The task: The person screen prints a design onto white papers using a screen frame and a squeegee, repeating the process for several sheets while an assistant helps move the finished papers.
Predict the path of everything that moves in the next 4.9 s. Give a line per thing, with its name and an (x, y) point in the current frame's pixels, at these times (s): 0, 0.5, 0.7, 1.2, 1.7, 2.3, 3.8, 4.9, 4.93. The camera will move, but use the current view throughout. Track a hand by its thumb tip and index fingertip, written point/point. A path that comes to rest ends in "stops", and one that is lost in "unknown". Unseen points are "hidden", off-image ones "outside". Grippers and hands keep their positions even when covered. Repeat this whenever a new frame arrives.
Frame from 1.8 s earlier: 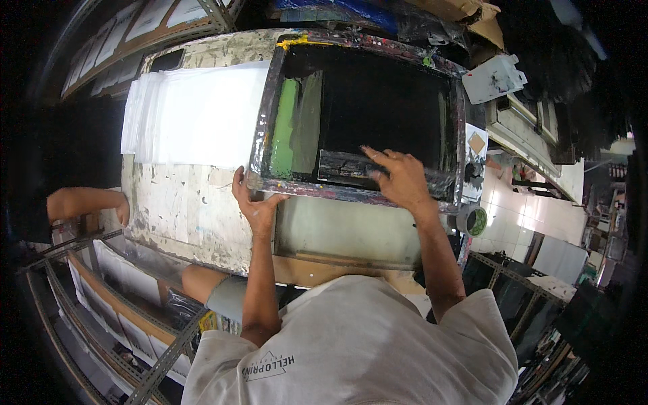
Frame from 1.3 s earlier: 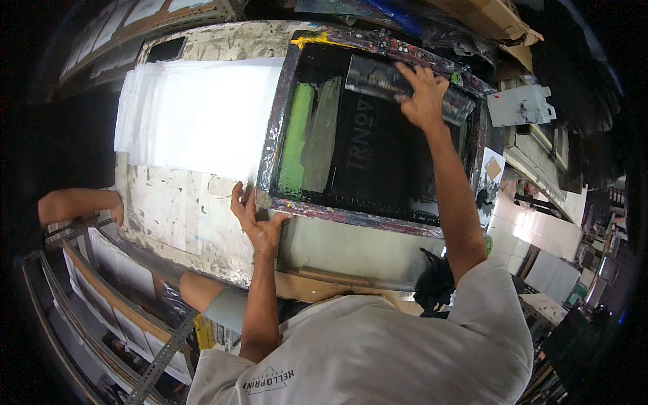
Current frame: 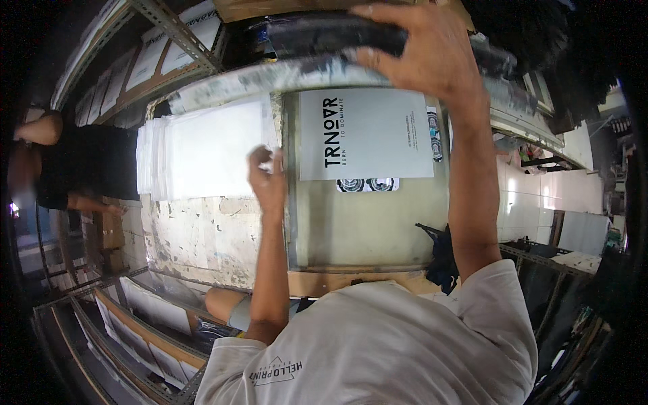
paint-stained screen printing frame: (349, 73) (345, 48) (340, 39) (312, 34) (321, 32) (340, 37) (327, 102) (346, 133) (346, 132)
ink-covered squeegee: (390, 43) (387, 8) (386, 1) outside outside outside (377, 82) (366, 69) (367, 67)
white paper sheet: (364, 134) (364, 130) (343, 128) (228, 181) (141, 198) hidden hidden hidden hidden
white paper sheet: (218, 150) (218, 150) (218, 150) (218, 150) (221, 151) (336, 132) (352, 157) stops
left hand: (277, 154)/(263, 147) (308, 167)/(304, 171) (278, 160)/(282, 163) (181, 237)/(182, 234) (278, 172)/(269, 164) (352, 160)/(342, 136) (260, 149)/(215, 137) (299, 219)/(258, 201) (299, 219)/(258, 201)
right hand: (360, 59)/(361, 11) (348, 8)/outside outside (365, 8)/outside (373, 3)/outside (340, 2)/outside (370, 101)/(363, 62) (358, 75)/(345, 51) (358, 73)/(345, 51)

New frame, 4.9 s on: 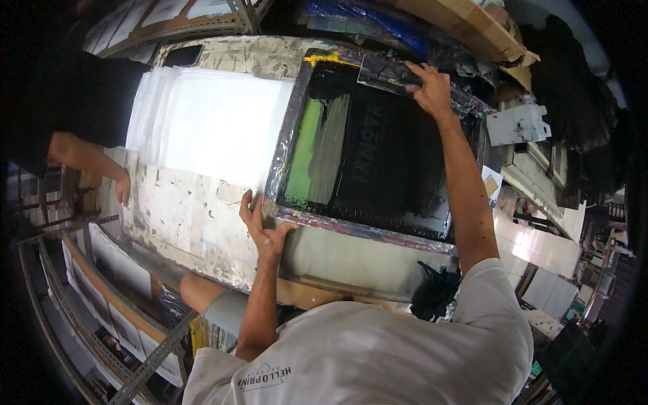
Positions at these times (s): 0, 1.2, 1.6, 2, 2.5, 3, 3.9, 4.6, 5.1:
paint-stained screen printing frame: (380, 148) (448, 110) (464, 83) (446, 76) (438, 68) (437, 58) (432, 55) (446, 84) (438, 89)
ink-covered squeegee: (420, 86) (507, 101) (519, 68) (509, 58) (498, 41) (509, 43) hidden hidden hidden
white paper sheet: (413, 209) (413, 209) (407, 161) (351, 150) (232, 186) (232, 186) (232, 186) hidden hidden
white paper sheet: (223, 127) (223, 127) (223, 127) (223, 127) (223, 127) (223, 127) (305, 154) (394, 152) (395, 155)
left hand: (303, 224)/(263, 194) (300, 152)/(290, 144) (332, 167)/(327, 161) (263, 170)/(262, 164) (158, 216)/(150, 219) (276, 163)/(266, 154) (329, 181)/(322, 155) (412, 191)/(420, 164) (418, 203)/(426, 177)
right hand: (408, 88)/(405, 61) (468, 103)/(488, 62) (488, 53)/(503, 31) (481, 50)/(508, 29) (495, 60)/(512, 32) (494, 66)/(520, 39) (493, 47)/(508, 31) (488, 16)/(509, 2) unknown

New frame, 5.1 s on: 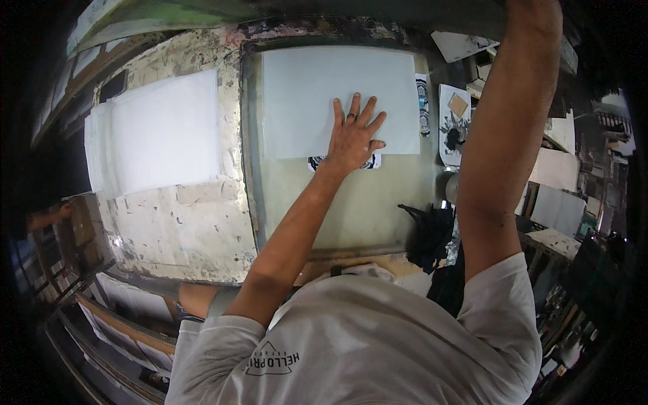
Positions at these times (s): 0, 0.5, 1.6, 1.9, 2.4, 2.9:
paint-stained screen printing frame: (324, 8) (314, 17) (320, 97) (316, 95) (320, 98) (307, 82)
ink-covered squeegee: hidden hidden (349, 97) (348, 28) (349, 71) (371, 113)
left hand: (383, 145)/(383, 115) (363, 130)/(356, 93) (256, 200)/(221, 183) (256, 202)/(220, 184) (251, 200)/(221, 185) (185, 163)/(148, 159)

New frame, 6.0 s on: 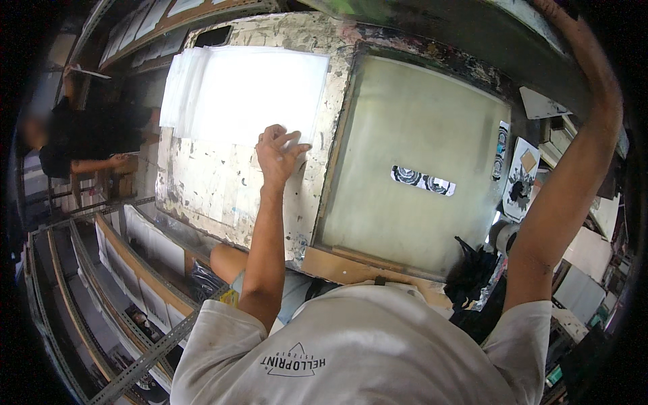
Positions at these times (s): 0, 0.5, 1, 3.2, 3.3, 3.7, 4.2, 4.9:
paint-stained screen printing frame: hidden (441, 4) hidden hidden (459, 41) (444, 62) (421, 114) (415, 112)
ink-covered squeegee: hidden hidden hidden hidden hidden (513, 61) (445, 178) (449, 56)
white paper sheet: (263, 96) (264, 94) (341, 104) (439, 124) (440, 124) (493, 150) stops
left hand: (303, 141)/(295, 137) (275, 125)/(274, 126) (368, 145)/(359, 127) (425, 169)/(426, 133) (424, 166)/(426, 130) (337, 116)/(283, 79) (331, 184)/(292, 154) (338, 193)/(296, 162)

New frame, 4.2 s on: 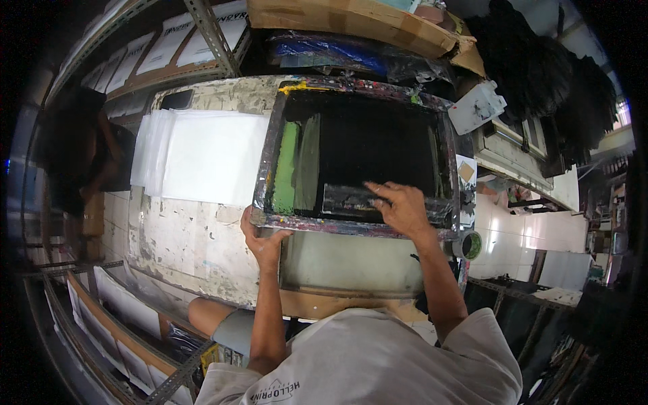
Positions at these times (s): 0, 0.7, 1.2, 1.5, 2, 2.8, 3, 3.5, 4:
paint-stained screen printing frame: (359, 157) (354, 157) (356, 156) (357, 151) (366, 88) (367, 55) (361, 56) (356, 55) (353, 51)
ink-covered squeegee: (387, 206) (379, 101) (381, 132) (389, 203) (424, 64) (420, 25) (403, 22) (401, 25) (396, 19)
white paper sheet: (390, 160) (390, 160) (390, 160) (390, 160) (390, 160) (306, 168) (249, 188) stops
left hand: (289, 231)/(252, 208) (296, 238)/(256, 215) (289, 235)/(256, 215) (279, 222)/(242, 201) (303, 186)/(287, 182) (229, 197)/(233, 200) (184, 222)/(176, 224) (260, 197)/(254, 193) (244, 175)/(242, 173)
right hand: (374, 206)/(369, 182) (371, 113)/(365, 86) (376, 136)/(363, 121) (383, 207)/(371, 180) (400, 78)/(407, 39) (409, 35)/(421, 16) (415, 38)/(424, 16) (424, 41)/(432, 16) (425, 38)/(433, 14)

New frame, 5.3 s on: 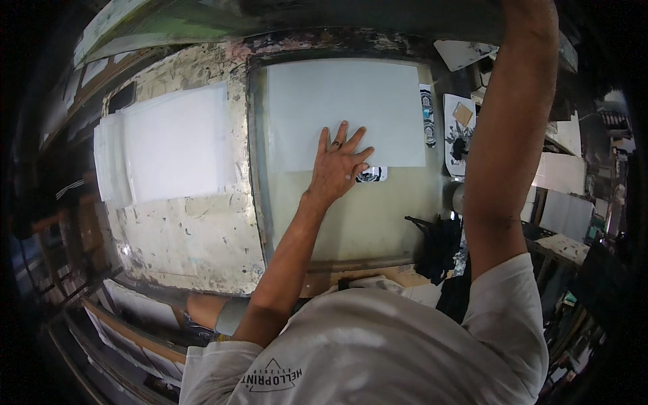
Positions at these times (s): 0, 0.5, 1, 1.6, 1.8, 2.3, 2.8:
paint-stained screen printing frame: (314, 14) hidden hidden (327, 114) (329, 108) (319, 109) (325, 113)
ink-covered squeegee: hidden hidden hidden (361, 166) (360, 155) (346, 38) (355, 87)
white paper sheet: (344, 113) (347, 113) (342, 127) stops
left hand: (366, 166)/(373, 150) (369, 173)/(375, 153) (217, 129)/(187, 108) (266, 206)/(221, 187) (271, 208)/(227, 190) (270, 214)/(226, 197) (258, 210)/(222, 194)

